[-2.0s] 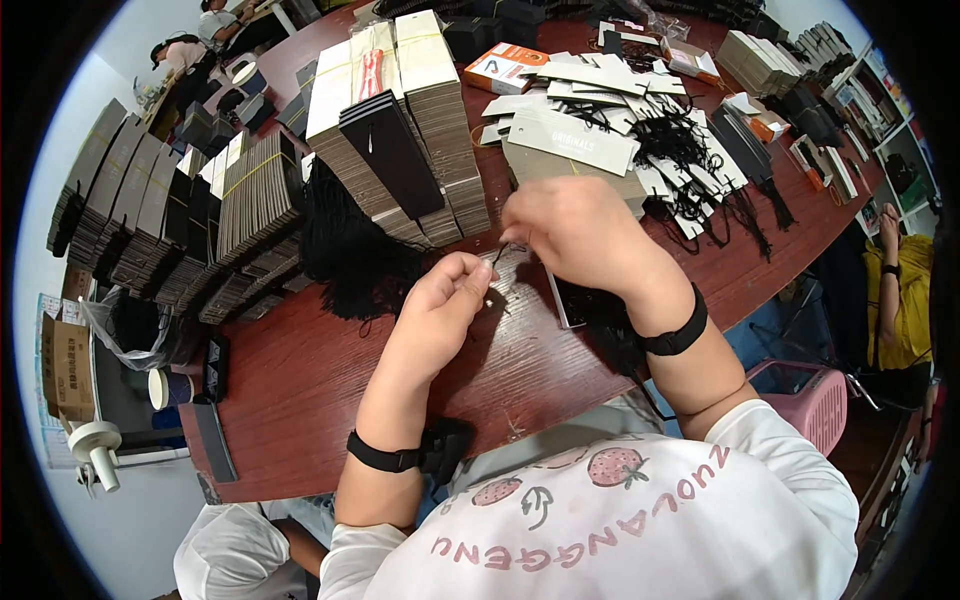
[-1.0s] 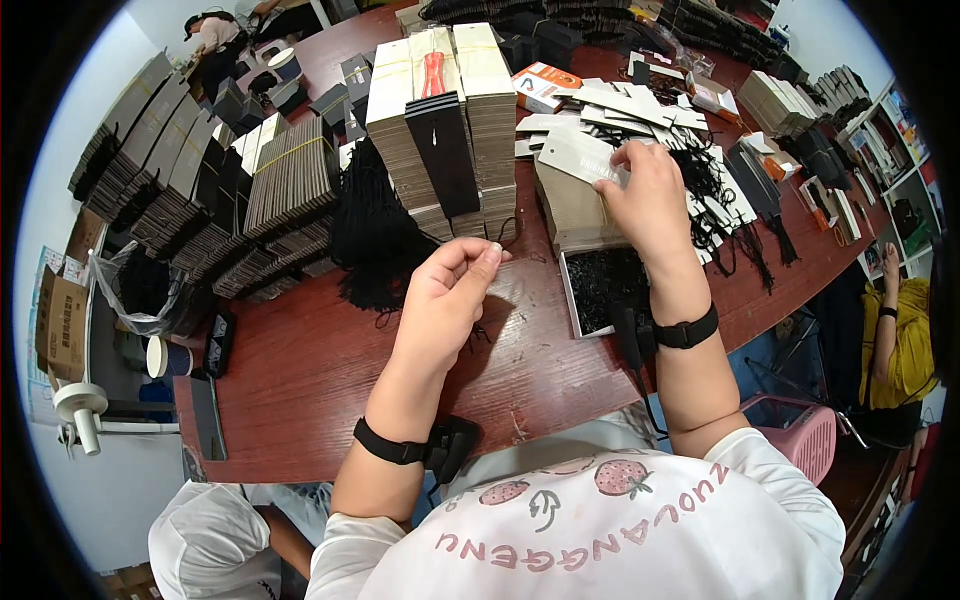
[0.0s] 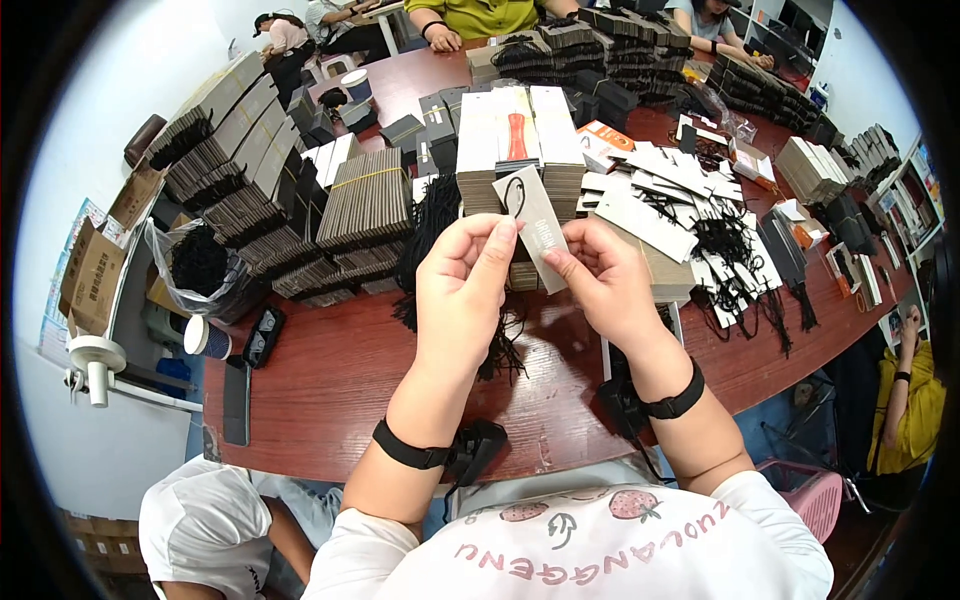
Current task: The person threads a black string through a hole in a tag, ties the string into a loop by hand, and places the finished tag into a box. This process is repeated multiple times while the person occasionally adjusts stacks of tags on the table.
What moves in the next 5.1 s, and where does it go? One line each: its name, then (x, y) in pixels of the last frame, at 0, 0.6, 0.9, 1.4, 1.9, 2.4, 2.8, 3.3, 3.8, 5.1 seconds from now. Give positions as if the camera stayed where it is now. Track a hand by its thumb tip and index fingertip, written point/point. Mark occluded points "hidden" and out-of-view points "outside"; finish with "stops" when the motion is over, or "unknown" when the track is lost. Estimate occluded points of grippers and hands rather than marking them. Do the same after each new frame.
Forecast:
white paper hang tag: (535, 228) (507, 219) (509, 223) (511, 234) (490, 304) (496, 287) (570, 279) (557, 336) (566, 326) (576, 314)
black string loop: (514, 201) (507, 231) (505, 229) (499, 237) (494, 257) (503, 250) (585, 226) (549, 295) (563, 291) (589, 285)
left hand: (503, 225)/(515, 229) (496, 269)/(513, 288) (493, 267)/(511, 289) (476, 273)/(478, 313) (474, 281)/(482, 312) (487, 290)/(506, 308) (520, 291)/(537, 281) (528, 314)/(525, 305) (570, 347)/(557, 293) (567, 331)/(559, 286)
right hand: (551, 254)/(553, 246) (526, 225)/(546, 186) (520, 223)/(540, 183) (520, 220)/(519, 212) (508, 233)/(505, 233) (517, 218)/(510, 235) (641, 214)/(608, 185) (553, 302)/(535, 282) (577, 293)/(558, 286) (632, 241)/(613, 226)

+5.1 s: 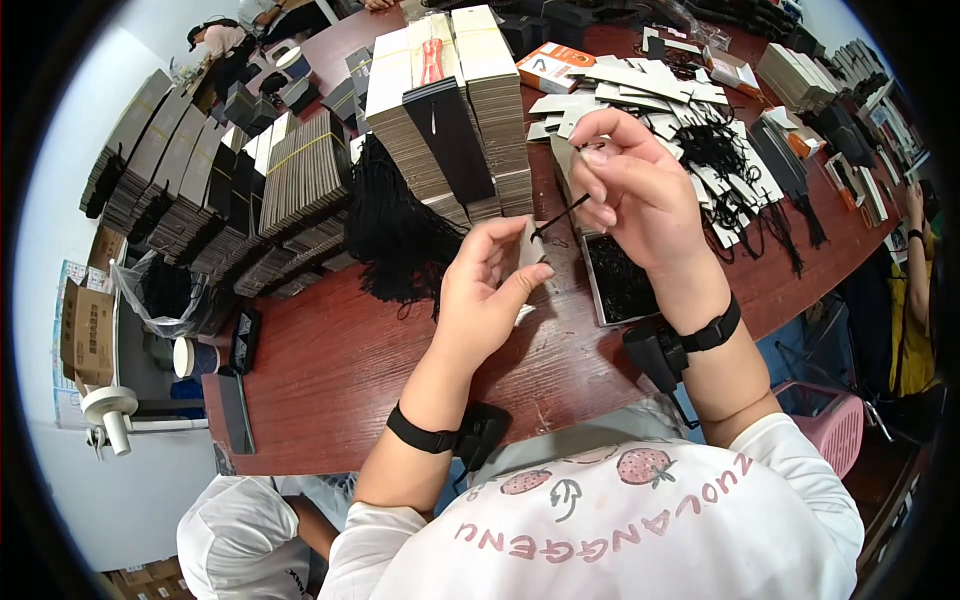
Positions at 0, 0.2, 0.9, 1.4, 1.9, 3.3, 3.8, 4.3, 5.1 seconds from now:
white paper hang tag: (531, 258) (506, 251) (506, 248) (518, 256) (643, 74) stops
black string loop: (561, 216) (543, 231) (536, 234) (551, 218) hidden hidden hidden hidden hidden
black string loop: hidden hidden hidden hidden hidden (454, 244) (537, 261) (660, 164) hidden
left hand: (547, 273)/(530, 222) (528, 261)/(509, 217) (521, 260)/(505, 218) (532, 262)/(514, 211) (459, 220)/(451, 232) (416, 222)/(414, 260) (520, 245)/(544, 288) (501, 243)/(532, 269) (436, 218)/(452, 255)
right hand: (602, 156)/(575, 142) (555, 209)/(543, 209) (558, 228)/(569, 241) (539, 235)/(557, 241) (700, 90)/(709, 88) (545, 204)/(532, 190) (573, 229)/(555, 219) (696, 98)/(684, 81) (510, 307)/(499, 301)

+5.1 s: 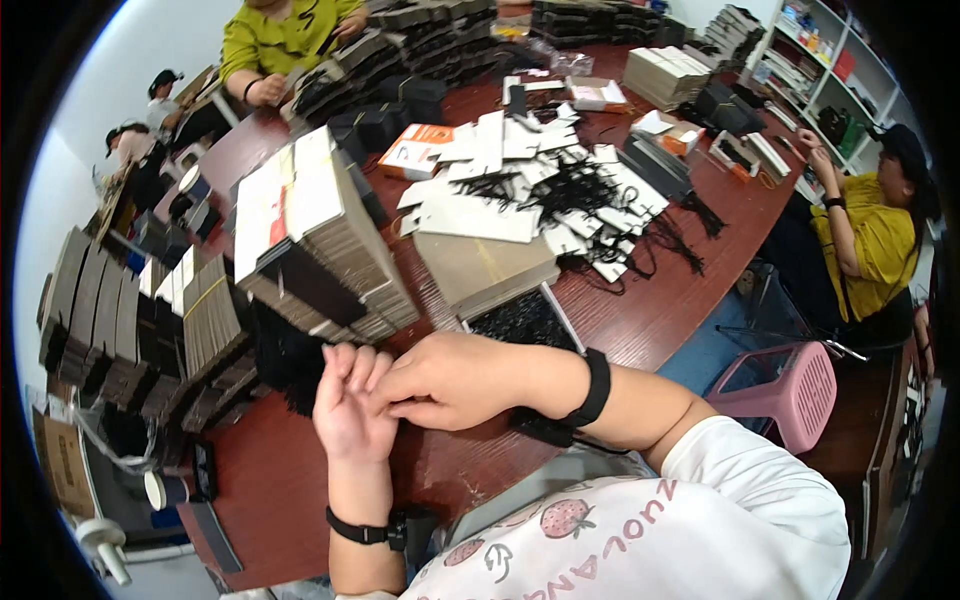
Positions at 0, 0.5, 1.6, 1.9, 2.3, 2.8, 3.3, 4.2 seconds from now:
black string loop: hidden hidden (369, 359) (364, 359) (370, 349) (391, 363) (392, 357) (384, 334)
left hand: (322, 348)/(343, 378) (388, 377)/(392, 404) (347, 357)/(359, 342) (330, 360)/(343, 339) (371, 363)/(384, 354) (386, 364)/(404, 355) (382, 358)/(398, 352) (376, 353)/(380, 348)
right hand: (400, 414)/(389, 411) (360, 379)/(365, 380) (384, 368)/(383, 373) (387, 374)/(392, 379) (390, 337)/(382, 334) (395, 354)/(385, 354) (391, 341)/(380, 339) (502, 337)/(499, 338)

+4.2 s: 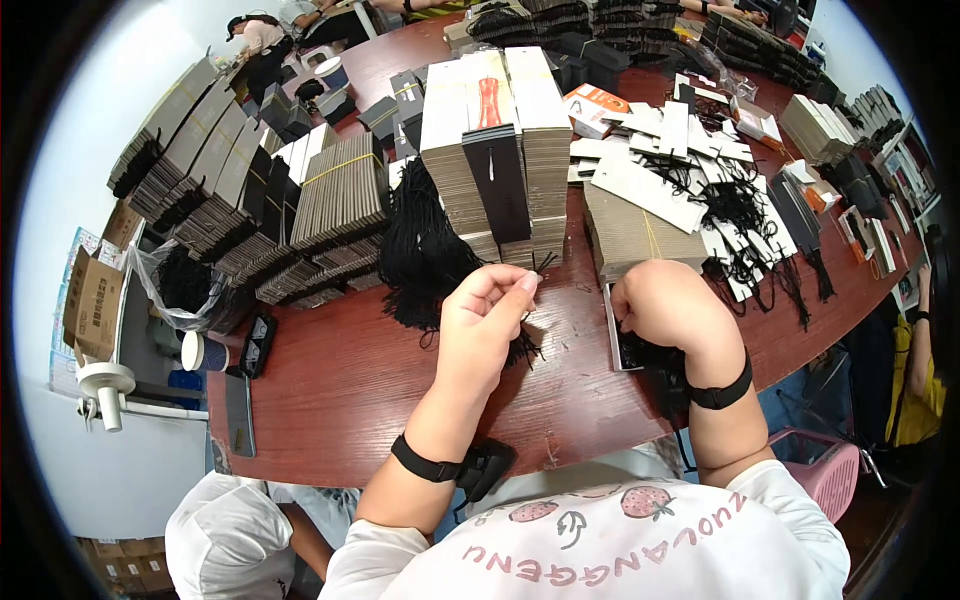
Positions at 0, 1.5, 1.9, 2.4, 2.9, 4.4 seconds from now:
black string loop: (542, 265) (557, 288) (563, 281) (552, 283) (551, 288) (542, 276)
small black safety pin: hidden (569, 264) (558, 273) (556, 279) (556, 284) (548, 298)
left hand: (528, 281)/(532, 278) (538, 292)/(541, 286) (541, 294)/(544, 286) (535, 290)/(539, 289) (534, 293)/(540, 296) (526, 278)/(496, 236)
right hand: (638, 315)/(634, 315) (584, 252)/(575, 253) (575, 270)/(565, 266) (566, 278)/(549, 271) (562, 281)/(548, 270) (553, 298)/(561, 292)

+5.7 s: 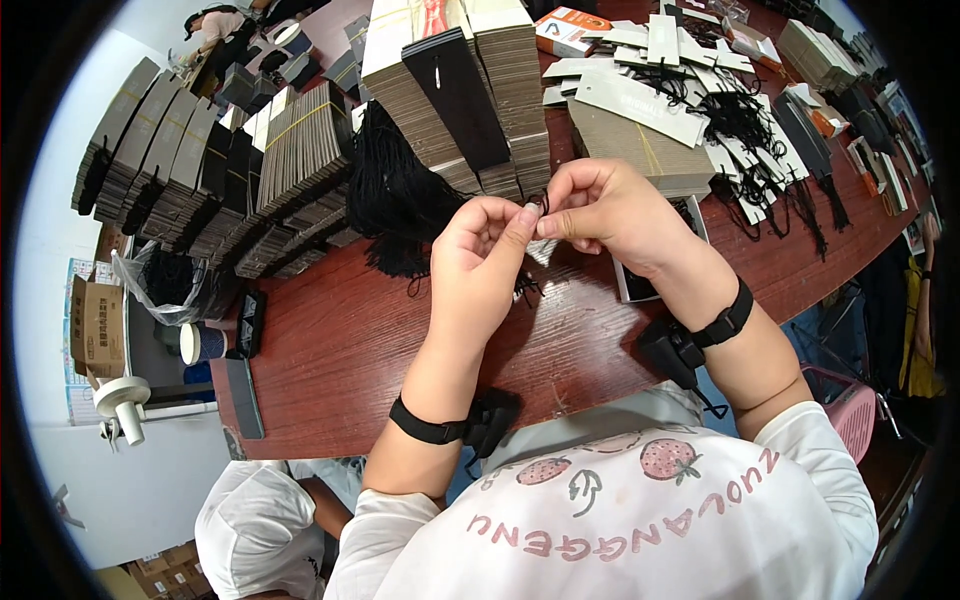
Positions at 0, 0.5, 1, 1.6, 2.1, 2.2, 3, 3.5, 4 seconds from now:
black string loop: (542, 206) (537, 210) (542, 183) (561, 181) (553, 185) (554, 185) (533, 222) (547, 233) (542, 232)
left hand: (528, 215)/(530, 212) (517, 212)/(514, 221) (534, 221)/(534, 204) (527, 224)/(530, 215) (511, 217)/(524, 213) (511, 218)/(524, 212) (504, 227)/(513, 223) (508, 226)/(515, 223) (515, 212)/(531, 242)
right hand: (541, 224)/(553, 216) (543, 213)/(545, 214) (555, 200)/(562, 194) (559, 204)/(563, 198) (557, 213)/(563, 209) (558, 214)/(564, 210) (554, 221)/(540, 206) (551, 216)/(547, 217) (547, 215)/(542, 214)

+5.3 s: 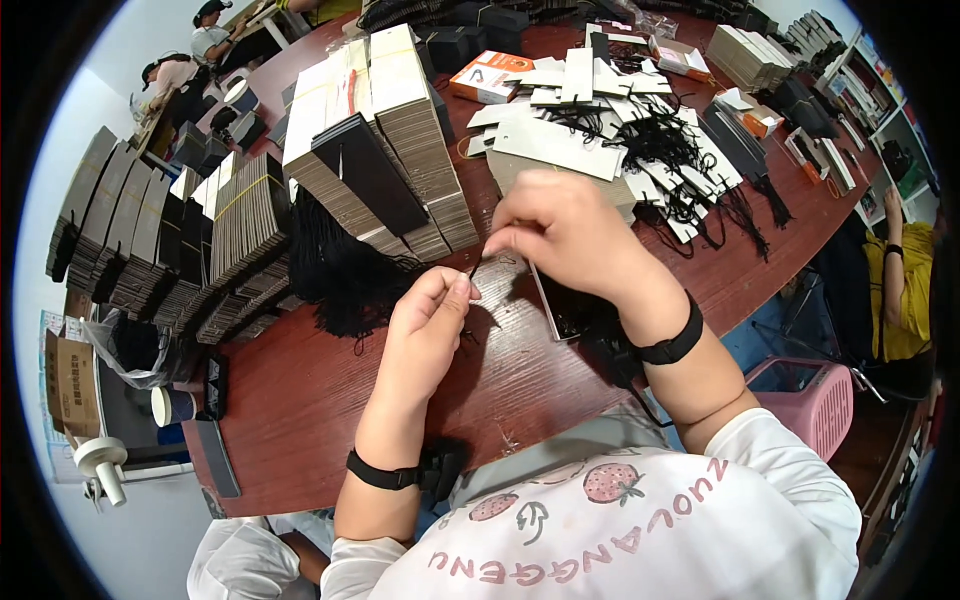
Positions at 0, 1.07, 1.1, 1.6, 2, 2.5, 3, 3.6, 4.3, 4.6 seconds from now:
white paper hang tag: (557, 145) (531, 169) (532, 171) (415, 188) (403, 185) (401, 197) (401, 197) (372, 204) (375, 211) (371, 194)
black string loop: (475, 268) (469, 265) (473, 258) (453, 238) (427, 215) (367, 183) (367, 191) (378, 210) (384, 209) (374, 235)
left hand: (464, 281)/(476, 296) (466, 273)/(477, 282) (469, 271)/(481, 278) (509, 310)/(513, 307) (408, 261)/(423, 253) (353, 231)/(363, 225) (365, 234)/(371, 227) (390, 254)/(409, 253) (387, 263)/(405, 270) (379, 280)/(390, 312)
right hand: (495, 244)/(512, 230) (570, 169)/(571, 153) (576, 168)/(577, 159) (452, 205)/(453, 192) (453, 225)/(456, 216) (447, 233)/(453, 224) (446, 235)/(455, 224) (402, 201)/(403, 160) (393, 212)/(398, 190) (406, 217)/(408, 198)

